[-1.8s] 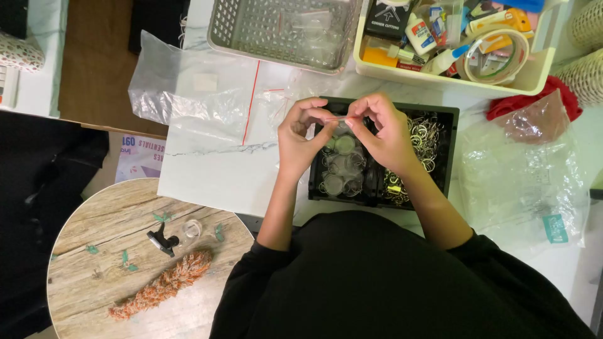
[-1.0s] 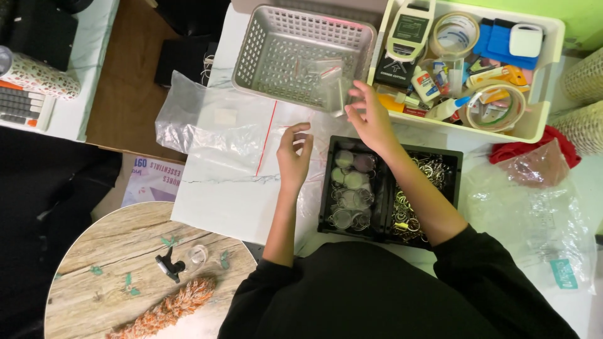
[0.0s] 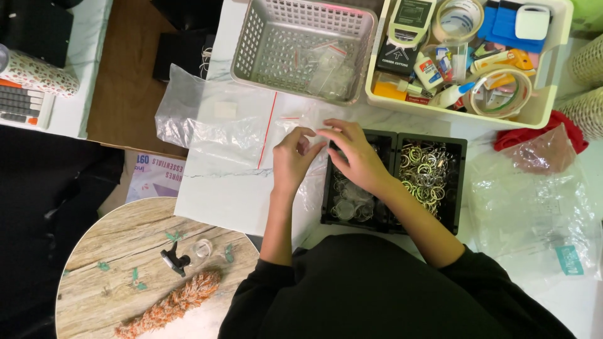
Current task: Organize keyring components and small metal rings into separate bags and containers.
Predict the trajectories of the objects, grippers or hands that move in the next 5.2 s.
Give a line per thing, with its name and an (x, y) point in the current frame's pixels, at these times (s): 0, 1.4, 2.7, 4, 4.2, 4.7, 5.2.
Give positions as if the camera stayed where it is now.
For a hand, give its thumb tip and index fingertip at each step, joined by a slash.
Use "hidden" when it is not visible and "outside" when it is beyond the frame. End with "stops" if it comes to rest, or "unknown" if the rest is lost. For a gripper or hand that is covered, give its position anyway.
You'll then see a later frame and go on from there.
small clear zip bag: (312, 139) (337, 140) (362, 148) (359, 157) (364, 154) (360, 155) (356, 150)
left hand: (323, 144)/(310, 136) (320, 132)/(322, 127) (339, 158)/(337, 130) (373, 171)/(367, 135) (376, 173)/(365, 135) (367, 169)/(364, 141) (360, 162)/(357, 132)
right hand: (329, 152)/(320, 132) (351, 154)/(348, 152) (382, 143)/(383, 138) (367, 153)/(370, 154) (369, 149)/(374, 154) (370, 152)/(373, 154) (367, 155)/(368, 146)

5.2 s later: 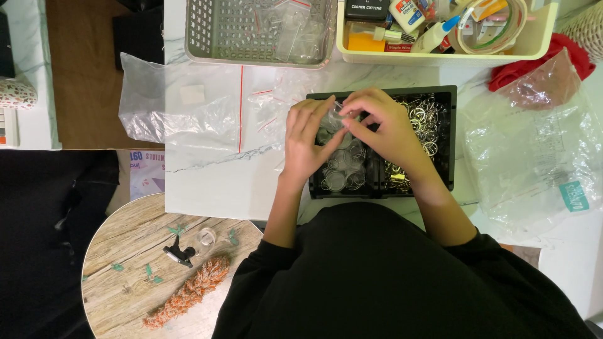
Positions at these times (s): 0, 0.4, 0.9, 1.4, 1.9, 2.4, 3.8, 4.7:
small clear zip bag: (334, 118) (329, 116) (322, 116) (320, 117) (317, 116) (328, 120) (336, 115) (340, 112)
round clear keychain with metal ring: hidden hidden hidden hidden (343, 135) (351, 102) (356, 102) (344, 109)
left hand: (342, 129)/(331, 98) (336, 126)/(324, 98) (329, 129)/(319, 99) (330, 129)/(317, 98) (328, 129)/(313, 97) (339, 134)/(328, 100) (343, 127)/(328, 94) (355, 125)/(334, 93)
right hand: (345, 122)/(345, 112) (355, 107)/(348, 101) (343, 144)/(337, 141) (344, 138)/(339, 130) (339, 128)/(342, 122) (369, 93)/(364, 91) (371, 91)/(366, 78) (357, 101)/(351, 87)

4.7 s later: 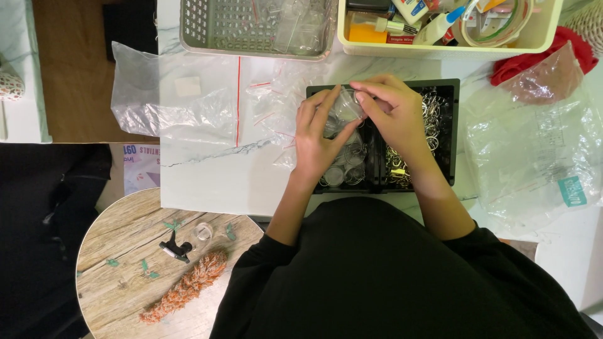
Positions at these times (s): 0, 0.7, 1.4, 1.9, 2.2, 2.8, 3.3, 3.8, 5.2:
small clear zip bag: (343, 107) (342, 110) (347, 112) (347, 115) (346, 116) (332, 116) (316, 44) (302, 31) (302, 31)
round clear keychain with metal ring: (347, 105) (342, 111) (347, 115) (347, 117) (347, 118) (332, 119) (314, 47) (302, 35) (302, 35)
small clear zip bag: hidden hidden hidden hidden hidden hidden hidden (284, 99) (333, 119)
left hand: (357, 121)/(337, 87) (355, 120)/(339, 87) (337, 112)/(333, 98) (344, 119)/(341, 113) (344, 121)/(341, 114) (325, 117)/(329, 113) (285, 110)/(278, 94) (285, 107)/(280, 101) (355, 137)/(333, 89)
right hand: (360, 96)/(354, 82) (354, 114)/(352, 98) (363, 113)/(367, 105) (357, 117)/(362, 101) (353, 119)/(361, 102) (345, 117)/(350, 109) (328, 48)/(327, 43) (314, 89)/(309, 76) (344, 110)/(347, 111)

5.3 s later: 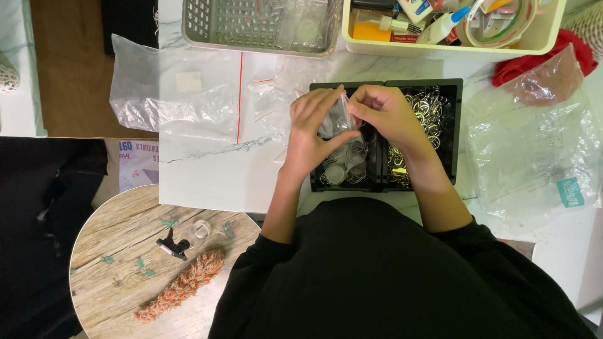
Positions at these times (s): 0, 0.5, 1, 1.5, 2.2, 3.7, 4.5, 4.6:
small clear zip bag: (338, 116) (339, 109) (339, 94) (341, 105) (343, 117) (329, 111) (331, 114) (335, 114)
round clear keychain with metal ring: hidden hidden hidden hidden hidden (354, 109) (370, 103) (367, 106)
left hand: (358, 135)/(339, 88) (354, 129)/(339, 86) (352, 119)/(340, 107) (335, 115)/(333, 111) (356, 134)/(341, 96) (337, 124)/(318, 95) (340, 126)/(326, 101) (345, 125)/(332, 97)
right hand: (350, 106)/(352, 111) (355, 99)/(350, 103) (355, 104)/(356, 103) (352, 108)/(356, 109) (348, 107)/(356, 107) (360, 115)/(365, 98) (369, 108)/(370, 99) (370, 103)/(375, 95)

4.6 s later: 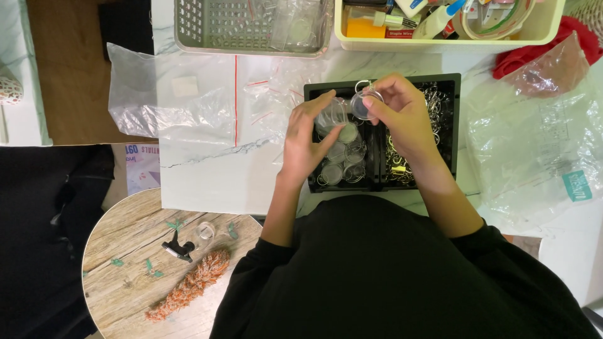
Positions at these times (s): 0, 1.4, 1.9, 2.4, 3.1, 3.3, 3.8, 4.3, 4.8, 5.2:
small clear zip bag: (332, 114) (338, 103) (347, 115) (348, 116) (342, 128) (347, 116) (306, 39) (304, 27) stops
round clear keychain with metal ring: (365, 105) (339, 103) (347, 116) (347, 118) (345, 135) (346, 126) (306, 39) (306, 28) stops
small clear zip bag: hidden hidden hidden hidden hidden hidden hidden hidden (287, 112) (307, 106)
left hand: (343, 125)/(327, 97) (351, 117)/(323, 90) (341, 118)/(330, 96) (345, 122)/(333, 101) (335, 125)/(322, 103) (342, 123)/(337, 103) (317, 71)/(308, 49) (298, 121)/(292, 105) (291, 121)/(282, 106) (298, 108)/(296, 102)
right hand: (367, 102)/(373, 93) (355, 111)/(365, 103) (361, 110)/(371, 102) (356, 123)/(361, 104) (353, 122)/(351, 117) (364, 106)/(362, 91) (354, 117)/(350, 97) (328, 141)/(324, 129) (328, 143)/(323, 132) (322, 132)/(318, 112)

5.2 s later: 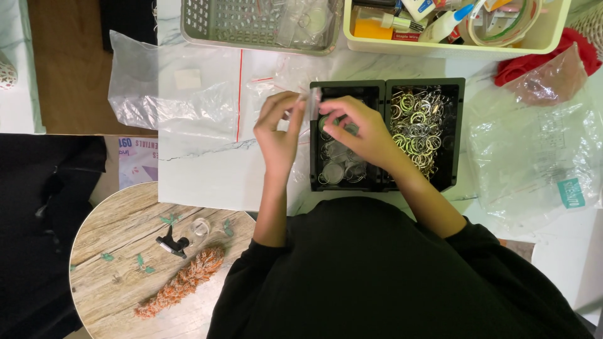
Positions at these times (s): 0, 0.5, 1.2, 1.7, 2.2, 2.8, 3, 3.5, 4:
small clear zip bag: (311, 103) (340, 120) (348, 105) (364, 100) (357, 104) (352, 122) (349, 122) (329, 112) (321, 113)
round clear keychain with metal ring: (351, 134) (351, 134) (351, 134) hidden hidden hidden hidden hidden (339, 131)
left hand: (302, 104)/(300, 98) (323, 108)/(335, 84) (322, 106)/(311, 94) (361, 124)/(361, 112) (345, 120)/(357, 90) (361, 138)/(353, 100) (357, 139)/(350, 102) (337, 129)/(327, 94) (330, 129)/(318, 93)
right hand: (326, 129)/(322, 109) (354, 121)/(353, 123) (367, 121)/(374, 118) (363, 120)/(369, 119) (361, 115)/(372, 109) (358, 113)/(365, 112) (357, 111)/(362, 110) (351, 140)/(343, 133) (342, 137)/(334, 123)

